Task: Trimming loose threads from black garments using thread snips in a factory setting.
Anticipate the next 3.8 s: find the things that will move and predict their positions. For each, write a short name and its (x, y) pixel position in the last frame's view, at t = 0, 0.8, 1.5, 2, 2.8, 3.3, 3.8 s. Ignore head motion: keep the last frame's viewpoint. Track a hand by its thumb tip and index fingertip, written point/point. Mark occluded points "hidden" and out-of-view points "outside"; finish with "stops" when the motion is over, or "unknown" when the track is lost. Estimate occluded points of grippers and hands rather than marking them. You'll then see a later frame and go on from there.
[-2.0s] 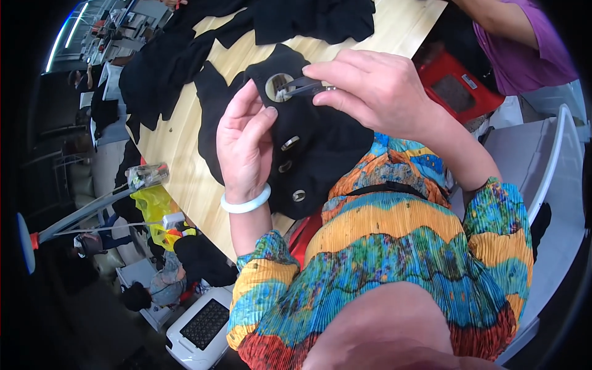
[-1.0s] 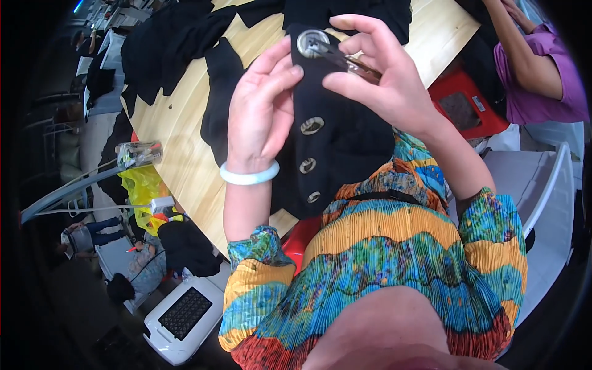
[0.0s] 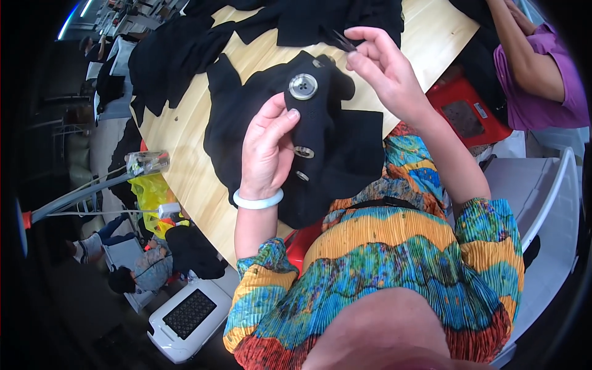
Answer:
metal thread snips: (346, 43) (368, 62) (341, 69) (347, 75) (342, 90) (340, 93) (377, 98)
black buttoned cardigan: (301, 139) (313, 134) (306, 138) (311, 137) (312, 136) (309, 139) (297, 135)
left hand: (294, 111)/(297, 89) (302, 83)/(307, 71) (309, 90)/(303, 76) (306, 89)/(303, 89) (325, 85)/(325, 87) (310, 97)/(311, 100) (289, 143)/(298, 132)
right hand: (351, 58)/(347, 37) (354, 79)/(354, 46) (328, 88)/(322, 56) (335, 92)/(329, 62) (352, 94)/(349, 104) (350, 98)/(345, 104) (375, 107)/(367, 101)

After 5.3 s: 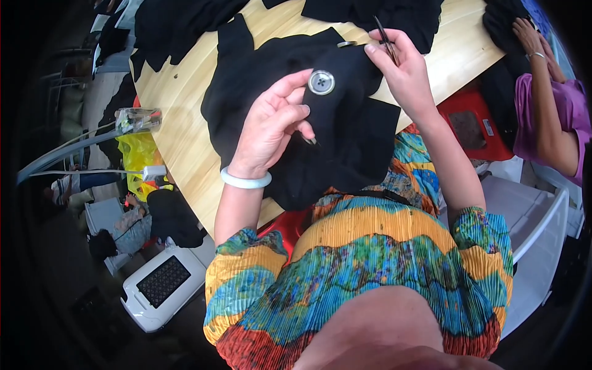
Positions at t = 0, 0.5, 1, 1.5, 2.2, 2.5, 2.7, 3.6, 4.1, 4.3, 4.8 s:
metal thread snips: (387, 42) (385, 71) (356, 90) (395, 61) (366, 55) (363, 93) (360, 95) (364, 118) (360, 116) stops
black buttoned cardigan: (310, 116) (309, 119) (311, 116) (316, 115) (312, 123) (314, 120) (314, 120) (323, 115) stops
left hand: (307, 108)/(316, 75) (296, 99)/(307, 61) (313, 89)/(324, 79) (296, 77)/(314, 65) (313, 105)/(321, 99) (313, 97)/(324, 91) (317, 100)/(327, 91) (316, 116)/(318, 90) stops
right hand: (369, 48)/(372, 38) (366, 77)/(370, 62) (340, 101)/(347, 74) (365, 71)/(369, 61) (345, 66)/(354, 49) (344, 102)/(351, 76) (350, 100)/(353, 81) (368, 132)/(365, 117) (364, 132)/(362, 116) (363, 129)/(363, 112) (358, 126)/(364, 112)

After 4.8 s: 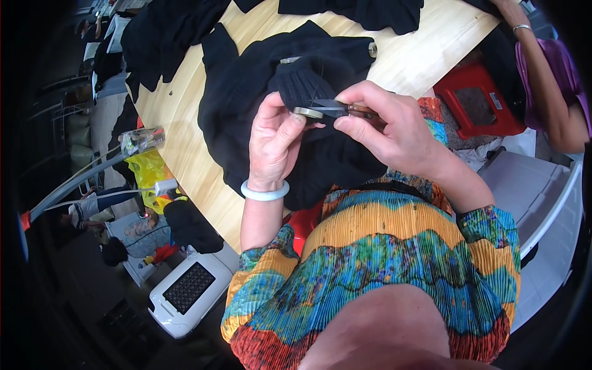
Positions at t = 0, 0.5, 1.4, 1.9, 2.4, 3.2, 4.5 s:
metal thread snips: (342, 109) (347, 98) (379, 57) (367, 88) (371, 78) (381, 80) (325, 182)
left hand: (296, 117)/(293, 92) (294, 118)/(295, 89) (313, 112)/(312, 82) (334, 113)/(322, 84) (326, 111)/(328, 100) (312, 89)/(308, 84) (341, 101)/(327, 93)
right hand: (342, 124)/(346, 108) (345, 110)/(350, 100) (364, 74)/(356, 64) (347, 108)/(356, 84) (348, 103)/(352, 78) (355, 103)/(362, 81) (331, 181)/(321, 168)

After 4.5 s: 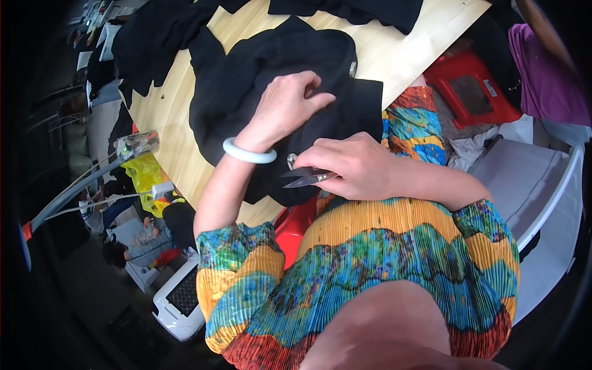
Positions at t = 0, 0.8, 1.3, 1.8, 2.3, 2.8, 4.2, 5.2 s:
metal thread snips: (312, 177) (349, 149) (355, 85) (442, 98) (349, 93) (455, 57) (428, 52) (443, 56)
black buttoned cardigan: (282, 111) (271, 119) (283, 117) (280, 123) (265, 126) (254, 118) (165, 162) (136, 168)
left hand: (327, 95)/(313, 87) (243, 69)/(249, 74) (245, 79)/(257, 71) (263, 66)/(269, 61) (308, 56)/(309, 57) (361, 127)/(365, 116) unknown
right hand: (319, 175)/(307, 163) (335, 158)/(333, 138) (333, 94)/(330, 93) (418, 93)/(419, 79) (336, 102)/(345, 89) (444, 60)/(437, 67) (422, 59)/(415, 48) (434, 59)/(429, 55)

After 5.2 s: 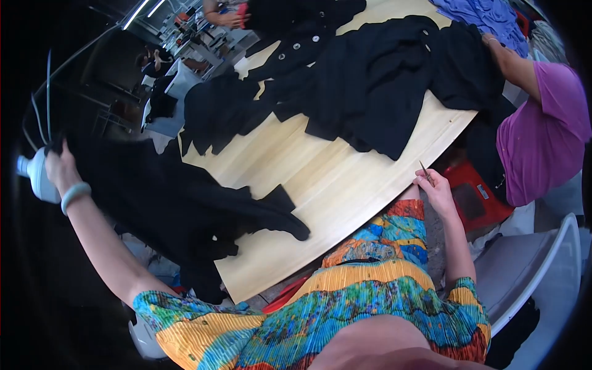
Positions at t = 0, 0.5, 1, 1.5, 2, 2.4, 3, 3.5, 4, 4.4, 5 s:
metal thread snips: (426, 174) (426, 182) (425, 195) (473, 296) (486, 348) hidden hidden hidden hidden hidden hidden
black buttoned cardigan: (176, 208) (298, 24) (308, 66) (380, 120) hidden hidden hidden hidden hidden hidden hidden
black buttoned cardigan: hidden hidden hidden (506, 348) (506, 348) (506, 348) (506, 348) (506, 348) (506, 348) (526, 307) (538, 278)
large white plastic bin: (525, 287) (525, 287) (525, 287) (495, 326) (485, 324) (490, 319) (485, 320) (496, 316) (506, 305) (504, 309) (489, 332)
left hand: (46, 149)/(48, 140) outside (286, 43)/(285, 42) (483, 231)/(493, 228) (491, 322)/(495, 312) (493, 315)/(492, 306) (484, 315)/(483, 304) (498, 304)/(502, 293) (494, 307)/(500, 295) (498, 308)/(502, 295) (490, 306)/(520, 286)
right hand: (419, 177)/(417, 174) (420, 184)/(419, 182) (417, 193)/(416, 188) (533, 285)/(531, 279) (483, 347)/(482, 346) (461, 319)/(460, 317) (431, 308)/(428, 307) (468, 277)/(478, 282) (476, 267)/(487, 264) (475, 290)/(475, 290) unknown

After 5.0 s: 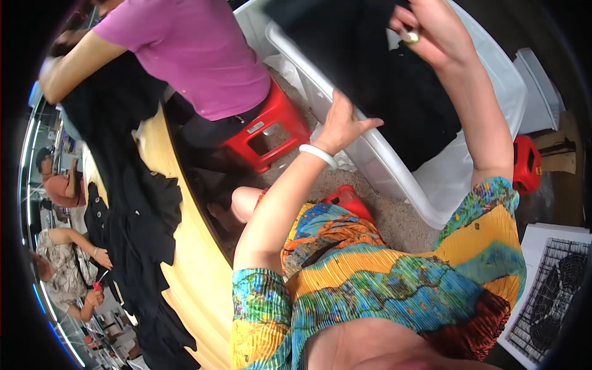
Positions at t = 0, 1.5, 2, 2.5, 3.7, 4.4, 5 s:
metal thread snips: hidden hidden hidden (196, 250) hidden (141, 313) (168, 312)
black buttoned cardigan: (356, 51) (131, 205) (173, 306) (183, 337) outside (234, 344) (229, 340)
large white plastic bin: (412, 120) (296, 198) stops
left hand: (377, 123)/(358, 80) outside/(121, 354) outside (220, 352)/(214, 358) unknown

